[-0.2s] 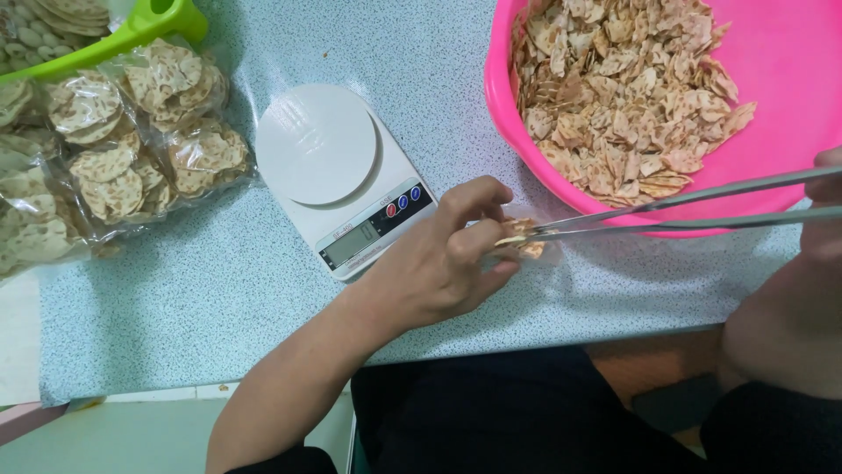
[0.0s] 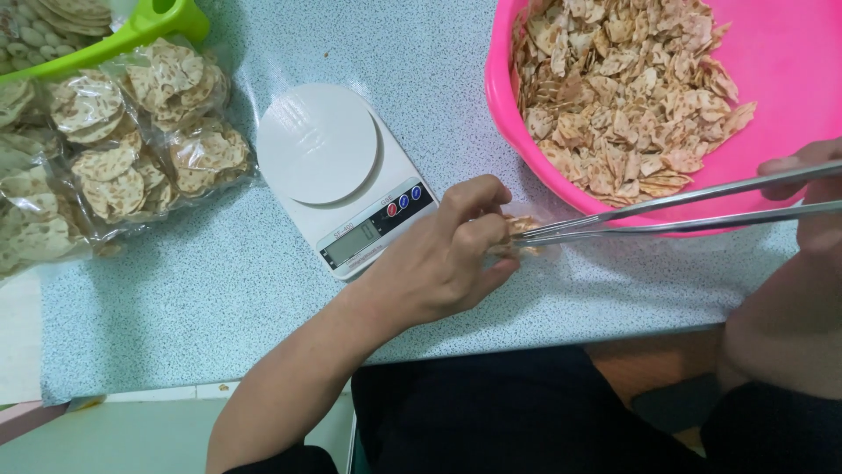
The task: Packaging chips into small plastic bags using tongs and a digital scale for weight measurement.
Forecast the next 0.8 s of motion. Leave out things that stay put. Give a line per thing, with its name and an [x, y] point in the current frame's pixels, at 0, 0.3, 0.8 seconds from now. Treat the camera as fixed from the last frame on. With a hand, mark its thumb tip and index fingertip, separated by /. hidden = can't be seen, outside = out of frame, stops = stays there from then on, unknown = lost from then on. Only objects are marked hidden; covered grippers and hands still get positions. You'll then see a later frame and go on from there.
left hand: [510, 253]/[497, 232] [511, 254]/[502, 239] [534, 262]/[523, 244]
right hand: [811, 234]/[788, 164] [790, 199]/[772, 167] unknown

